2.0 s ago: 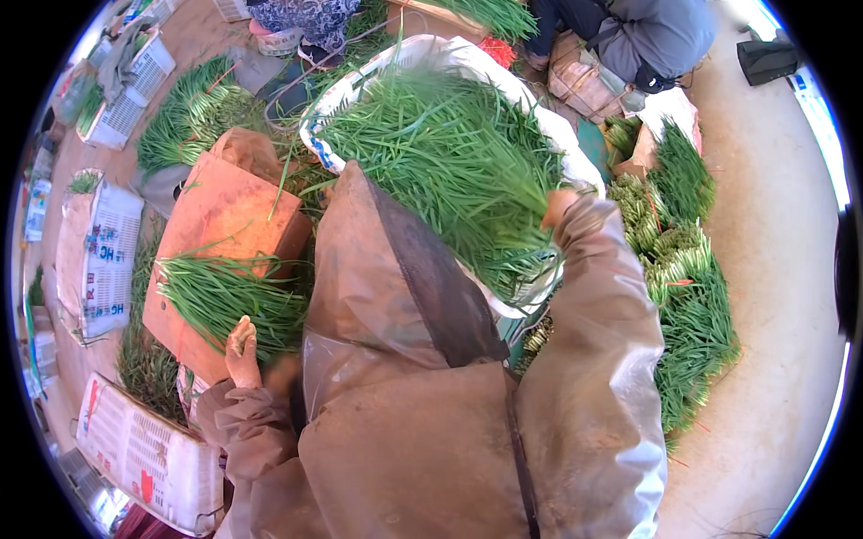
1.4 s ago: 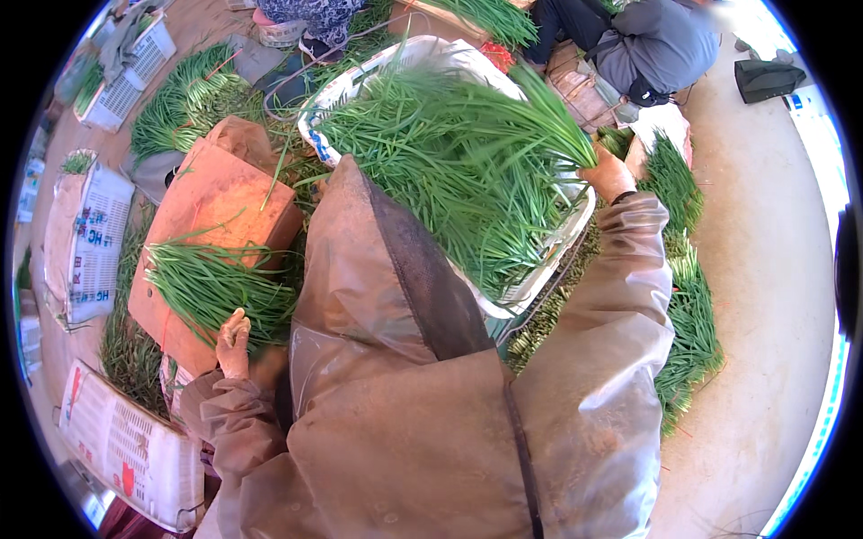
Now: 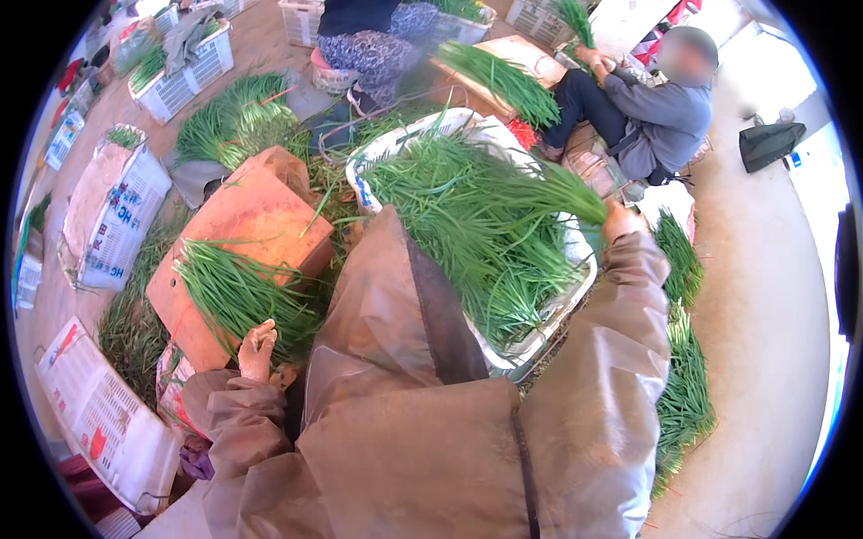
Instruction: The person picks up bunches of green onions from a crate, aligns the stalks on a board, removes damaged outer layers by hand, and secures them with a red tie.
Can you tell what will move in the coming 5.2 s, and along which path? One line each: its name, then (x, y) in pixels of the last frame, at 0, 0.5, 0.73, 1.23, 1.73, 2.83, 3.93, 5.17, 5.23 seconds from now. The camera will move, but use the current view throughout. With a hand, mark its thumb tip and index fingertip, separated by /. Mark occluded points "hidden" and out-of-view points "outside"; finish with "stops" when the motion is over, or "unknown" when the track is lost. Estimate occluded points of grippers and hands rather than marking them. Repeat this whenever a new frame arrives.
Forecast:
bunch of green onions: (546, 193) (507, 112) (285, 361) (279, 304) (309, 193) (211, 373) (217, 423) (224, 427) (231, 426)
left hand: (270, 334)/(269, 321) (288, 214)/(253, 115) (280, 261)/(356, 127) (291, 298)/(302, 261) (260, 199)/(282, 183) (239, 449)/(221, 409) (196, 428)/(183, 390) (205, 435)/(194, 400) (207, 437)/(200, 399)
right hand: (610, 223)/(609, 217) (621, 101)/(589, 72) (373, 202)/(329, 205) (297, 278)/(252, 232) (289, 214)/(291, 202) (294, 177)/(294, 171) (240, 309)/(236, 309) (251, 331)/(241, 333) (255, 313)/(247, 313)

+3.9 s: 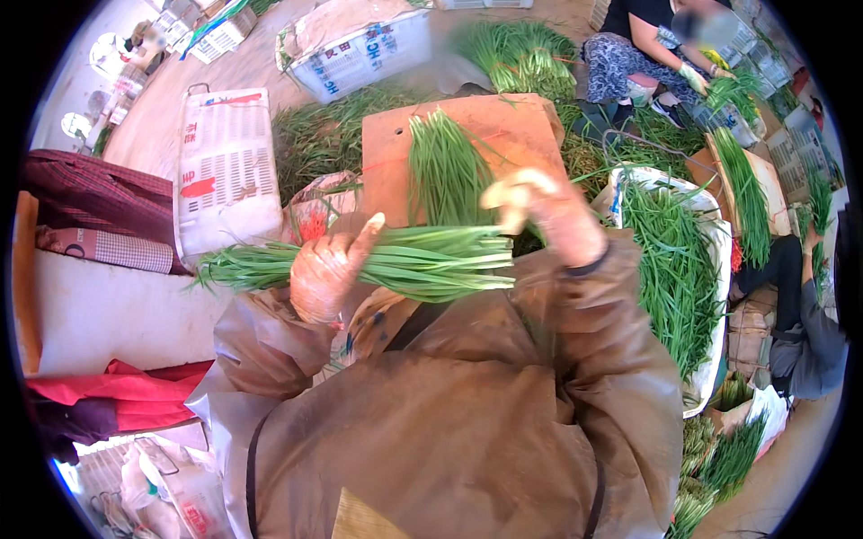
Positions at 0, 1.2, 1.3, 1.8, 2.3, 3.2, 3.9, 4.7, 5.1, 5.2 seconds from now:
bunch of green onions: (378, 263) (387, 271) (392, 275) (349, 219) (517, 148) (410, 170) (417, 228) (464, 179) (461, 174) (463, 168)
left hand: (348, 251)/(379, 214) (356, 262)/(389, 229) (355, 265)/(392, 233) (352, 304)/(377, 243) (501, 232)/(498, 176) (297, 112)/(313, 101) (379, 181)/(389, 175) (450, 181)/(422, 172) (455, 188)/(425, 174) (456, 184)/(426, 171)
right hand: (517, 200)/(501, 197) (497, 223)/(486, 217) (514, 214)/(506, 208) (583, 208)/(584, 184) (497, 150)/(494, 123) (568, 215)/(571, 195) (420, 266)/(440, 180) (470, 177)/(486, 154) (465, 167)/(487, 151) (463, 171)/(479, 161)

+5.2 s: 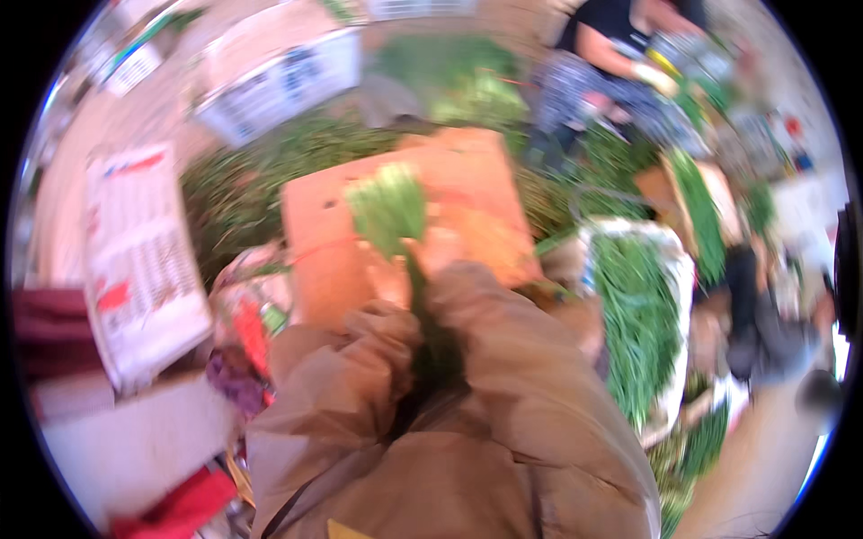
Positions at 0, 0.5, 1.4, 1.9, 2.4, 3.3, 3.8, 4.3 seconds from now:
bunch of green onions: hidden hidden hidden hidden hidden (660, 344) (746, 397) (639, 440)
left hand: (397, 256)/(359, 243) (354, 258)/(322, 238) (418, 330)/(412, 304) (416, 339)/(416, 316) (413, 348)/(419, 326) (429, 349)/(433, 325) (526, 365)/(532, 314) (657, 429)/(696, 358)
right hand: (403, 241)/(420, 224) (575, 313)/(579, 287) (634, 395)/(655, 379) (618, 404)/(639, 395) (622, 406)/(632, 392) (685, 362)/(702, 356) (786, 364)/(804, 323) (685, 409)/(684, 330)

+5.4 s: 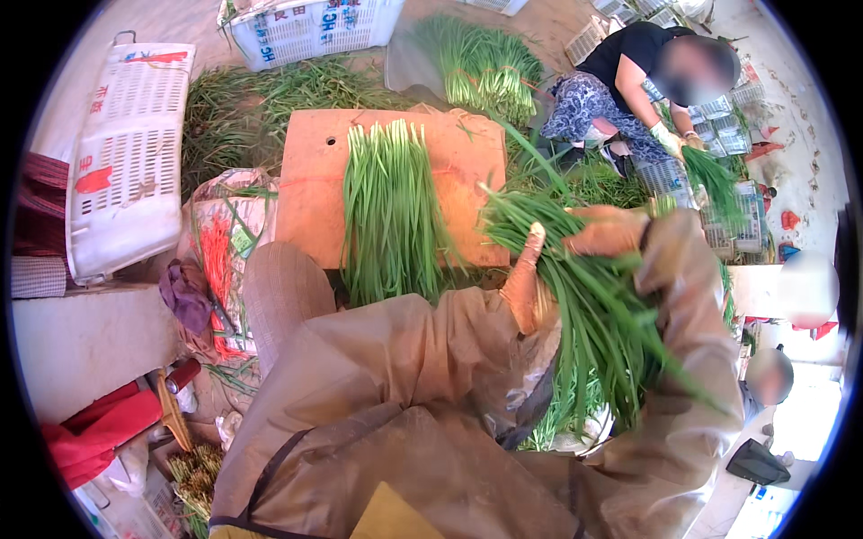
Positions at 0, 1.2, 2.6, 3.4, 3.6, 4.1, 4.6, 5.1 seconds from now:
bunch of green onions: (580, 283) (361, 195) hidden (347, 333) (344, 335) (347, 356) (357, 357) (352, 351)
left hand: (539, 230)/(581, 234) (283, 302)/(305, 239) unknown
right hand: (557, 253)/(558, 234) (506, 299)/(476, 253) (485, 246)/(494, 232) (476, 291)/(487, 265) (444, 330)/(453, 277) (535, 275)/(530, 260) (515, 254)/(507, 250) (531, 258)/(540, 251)

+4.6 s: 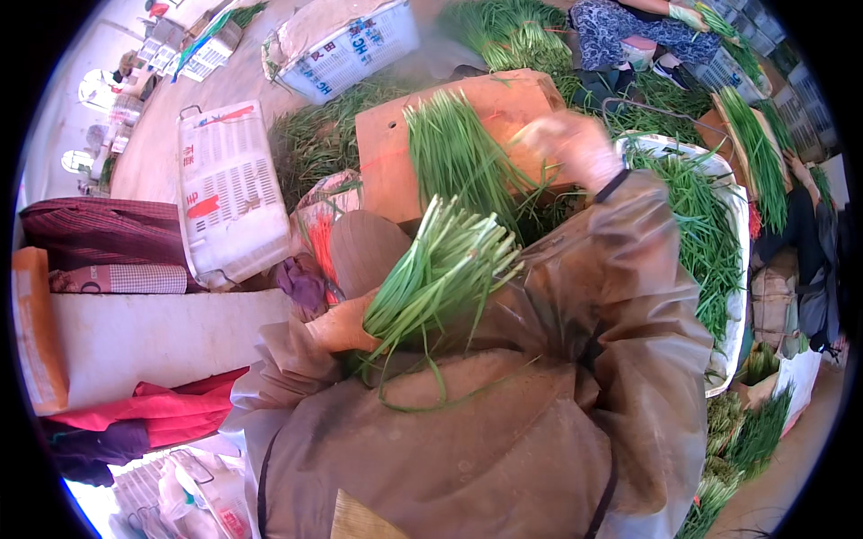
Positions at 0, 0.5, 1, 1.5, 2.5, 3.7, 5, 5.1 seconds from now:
bunch of green onions: (431, 276) (426, 270) (405, 262) (383, 229) (467, 268) (463, 271) (474, 270) (474, 269)
left hand: (393, 348)/(407, 293) (393, 343)/(403, 301) (388, 336)/(395, 298) (401, 317)/(414, 282) (440, 283)/(451, 240) (454, 240)/(467, 219) (475, 236)/(480, 205) (469, 233)/(474, 203)
right hand: (538, 140)/(534, 144) (569, 150)/(574, 141) (583, 156)/(589, 160) (486, 193)/(453, 181) (522, 172)/(490, 166) (522, 176)/(517, 181) (525, 178)/(515, 170) (526, 178)/(516, 170)

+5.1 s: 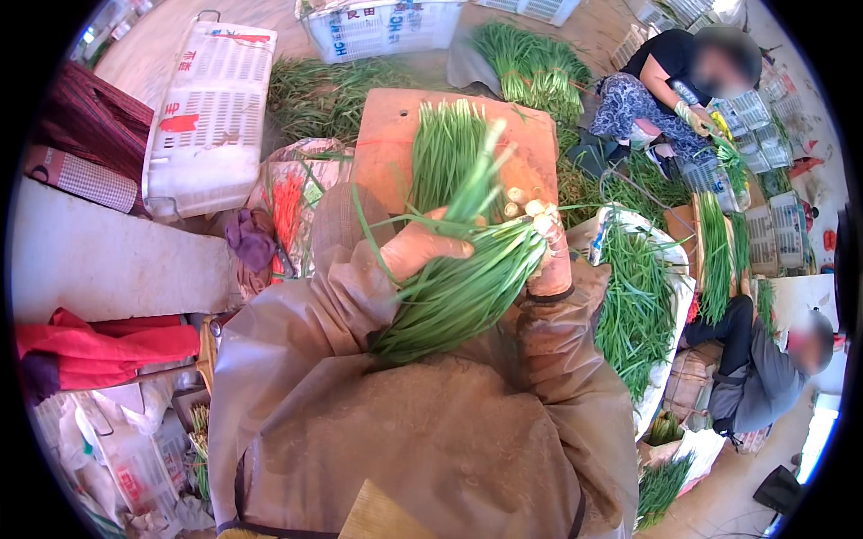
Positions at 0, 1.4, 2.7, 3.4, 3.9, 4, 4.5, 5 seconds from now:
bunch of green onions: (461, 286) (467, 291) (464, 278) (465, 276) (520, 279) (567, 278) (517, 297) (542, 293)
left hand: (470, 251)/(478, 223) (493, 210)/(491, 188) (475, 238)/(490, 213) (476, 235)/(485, 214) (345, 171)/(350, 149) (335, 156)/(343, 128) (529, 208)/(537, 158) (520, 212)/(525, 191)
right hand: (542, 220)/(533, 209) (544, 239)/(534, 213) (534, 216)/(527, 214) (522, 204)/(509, 197) (654, 218)/(646, 206) (702, 221)/(690, 208) (560, 205)/(549, 186) (633, 209)/(625, 200)

